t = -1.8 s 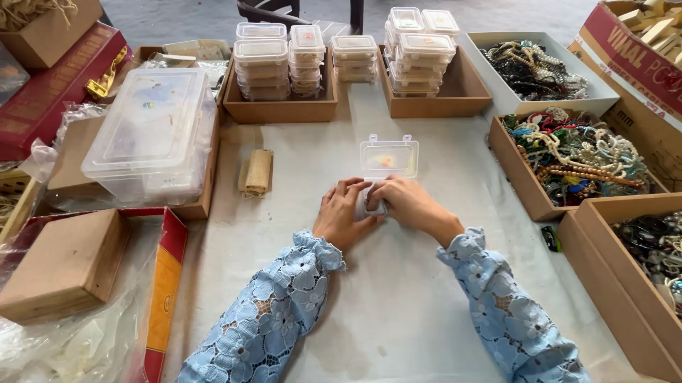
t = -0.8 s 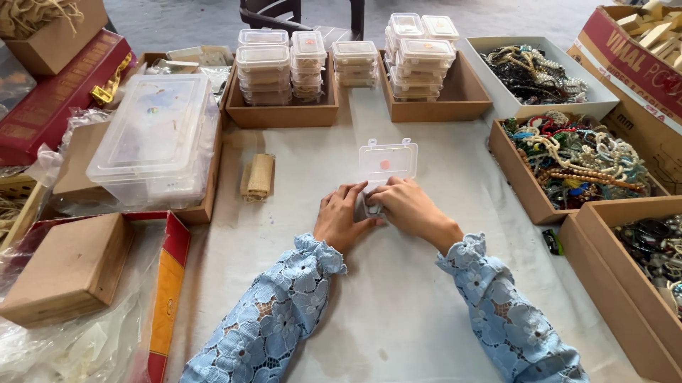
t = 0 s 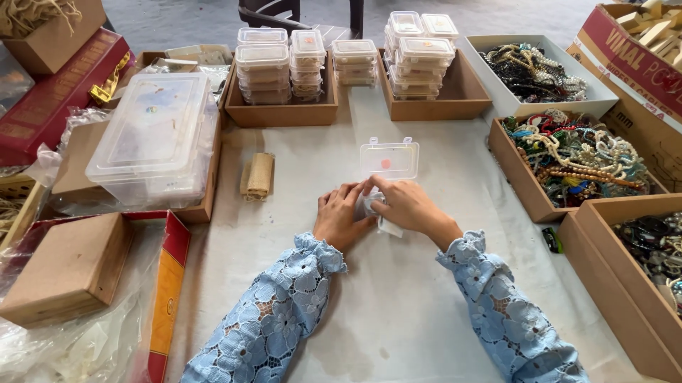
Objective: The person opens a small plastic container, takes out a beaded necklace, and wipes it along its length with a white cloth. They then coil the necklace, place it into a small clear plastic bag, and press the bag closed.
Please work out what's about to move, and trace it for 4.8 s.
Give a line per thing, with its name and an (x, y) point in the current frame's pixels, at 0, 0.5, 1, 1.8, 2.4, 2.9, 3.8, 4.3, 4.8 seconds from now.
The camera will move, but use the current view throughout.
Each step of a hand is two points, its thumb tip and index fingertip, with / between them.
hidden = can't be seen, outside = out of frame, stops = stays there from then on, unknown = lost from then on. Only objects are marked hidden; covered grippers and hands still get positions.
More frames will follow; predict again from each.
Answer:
white cloth: (382, 213) (384, 209) (392, 215) (405, 225) (407, 221) (442, 181) (407, 223) stops
right hand: (375, 202)/(371, 191) (380, 197)/(375, 186) (408, 202)/(405, 207) (392, 198)/(396, 201) (398, 197)/(397, 191) (405, 201)/(404, 206) (396, 196)/(401, 194) (401, 195)/(404, 189) (385, 202)/(378, 206)

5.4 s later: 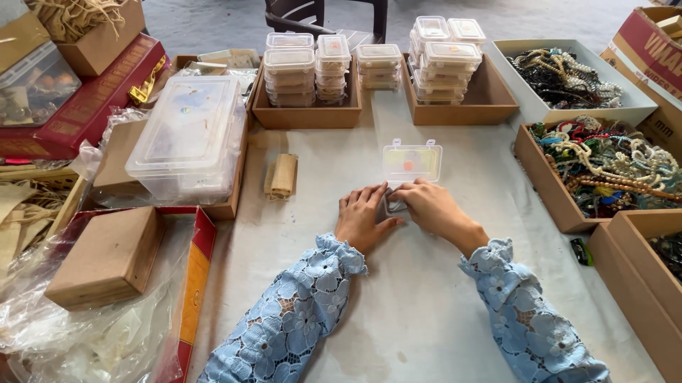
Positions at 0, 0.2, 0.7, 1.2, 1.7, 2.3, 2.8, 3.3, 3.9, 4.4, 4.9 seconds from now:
white cloth: (394, 201) (416, 204) (402, 212) (408, 213) (415, 205) (413, 201) (410, 221) (446, 174) (514, 204) stops
left hand: (402, 222)/(383, 183) (403, 221)/(383, 182) (401, 222)/(384, 182) (402, 221)/(383, 181) (403, 220)/(382, 181) (401, 221)/(381, 181) (399, 222)/(381, 180) (403, 221)/(382, 183) (403, 223)/(381, 184) (293, 176)/(276, 168) (296, 176)/(277, 145)
right hand: (410, 206)/(392, 198) (427, 200)/(414, 196) (400, 200)/(396, 197) (405, 197)/(402, 192) (419, 205)/(417, 208) (427, 199)/(411, 196) (405, 201)/(406, 200) (453, 162)/(444, 152) (417, 215)/(423, 182) stops

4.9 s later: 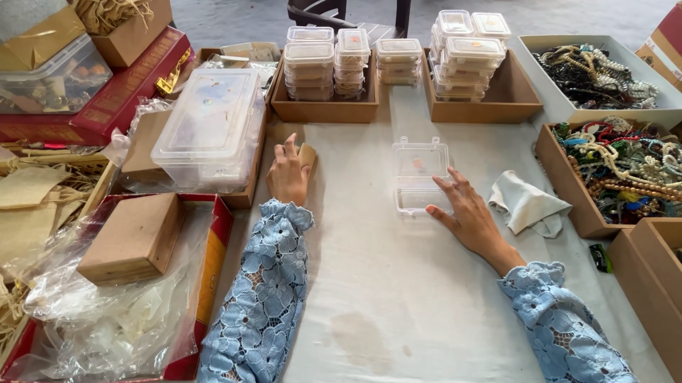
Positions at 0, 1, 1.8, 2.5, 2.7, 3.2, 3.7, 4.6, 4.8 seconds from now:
folded beige roll: (305, 163) (337, 144) (425, 190) (427, 192) (427, 193) (427, 194) (426, 194) stops
left hand: (309, 167)/(291, 136) (339, 150)/(328, 131) (423, 189)/(423, 175) (426, 188)/(427, 176) (426, 189)/(425, 175) (422, 188)/(414, 179) (410, 191)/(414, 177) (413, 194)/(409, 190) (412, 193)/(408, 189)
right hand: (429, 209)/(436, 178) (428, 209)/(436, 178) (424, 208)/(446, 168) (444, 191)/(445, 170) (445, 191)/(444, 176) (447, 189)/(447, 180) (443, 191)/(453, 187) (440, 195)/(444, 194) (441, 196)/(445, 194)

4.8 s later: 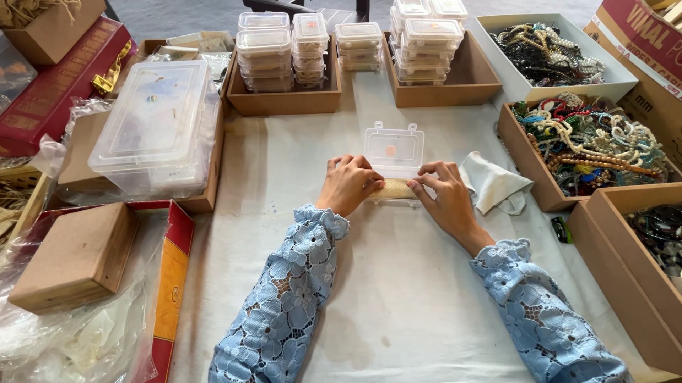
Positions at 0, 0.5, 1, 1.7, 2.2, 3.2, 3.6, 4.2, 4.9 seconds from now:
small clear plastic box with red dot: (393, 172) (394, 172) (395, 172) (393, 171) (394, 171) (398, 188) stops
left hand: (382, 184)/(379, 180) (382, 191)/(377, 179) (382, 186)/(377, 179) (378, 181)/(373, 173) (372, 182)/(351, 151) (364, 181)/(367, 163) (378, 181)/(378, 167) (374, 189)/(377, 168) (390, 221)/(394, 183)
right hand: (412, 184)/(415, 183) (414, 186)/(411, 182) (411, 186)/(412, 182) (416, 182)/(417, 175) (415, 182)/(428, 153) (421, 187)/(414, 170) (421, 180)/(410, 173) (431, 182)/(411, 177) (420, 192)/(407, 180)

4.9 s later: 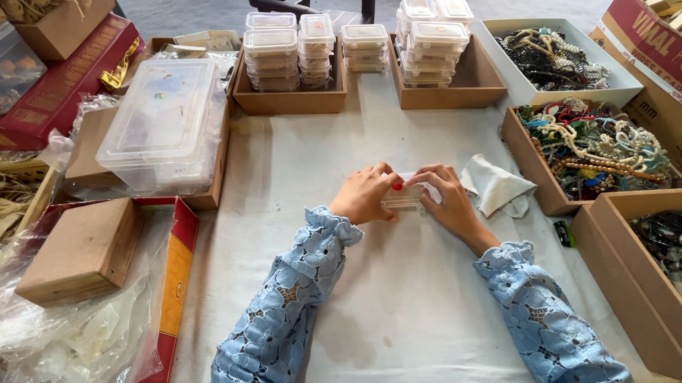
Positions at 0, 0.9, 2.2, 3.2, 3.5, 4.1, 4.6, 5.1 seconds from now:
small clear plastic box with red dot: (404, 193) (400, 180) (404, 175) (400, 179) (400, 178) (400, 177) (399, 180) (400, 183)
white cloth: (498, 186) (498, 186) (498, 186) (498, 186) (498, 186) (498, 186) (475, 177) (406, 168)
folded beige roll: (404, 196) (400, 180) (404, 176) (400, 180) (400, 179) (400, 178) (398, 181) (399, 185)
left hand: (393, 222)/(398, 184) (399, 197)/(397, 169) (397, 183)/(401, 157) (397, 204)/(387, 174) (397, 204)/(386, 171) (397, 205)/(388, 175) (395, 209)/(387, 167) (394, 210)/(388, 163)
right hand: (424, 193)/(411, 181) (412, 191)/(419, 165) (414, 186)/(426, 156) (429, 193)/(418, 176) (426, 192)/(419, 176) (422, 195)/(417, 177) (459, 175)/(481, 153) (429, 187)/(421, 167)

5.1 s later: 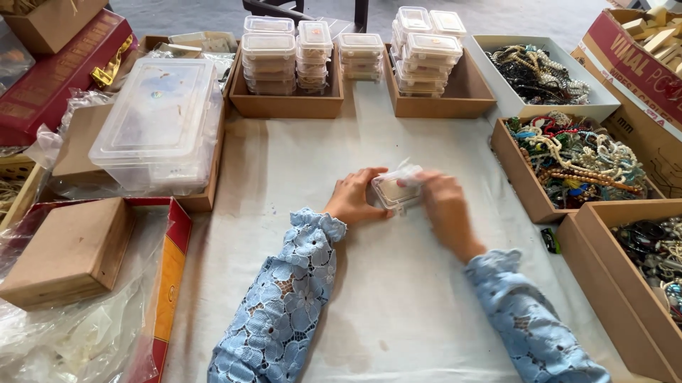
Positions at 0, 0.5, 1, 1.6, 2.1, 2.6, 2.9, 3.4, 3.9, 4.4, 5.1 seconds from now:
white cloth: (404, 174) (391, 188) (382, 191) (402, 178) (402, 177) (407, 175) (383, 193) (385, 191) (380, 196) (390, 193) (474, 180)
right hand: (425, 193)/(417, 174) (406, 207)/(395, 191) (401, 213)/(386, 194) (417, 197)/(402, 178) (417, 195)/(402, 176) (420, 194)/(407, 176) (400, 212)/(386, 195) (403, 211)/(389, 193) (401, 212)/(387, 198) (407, 209)/(395, 196) (463, 180)/(453, 165)

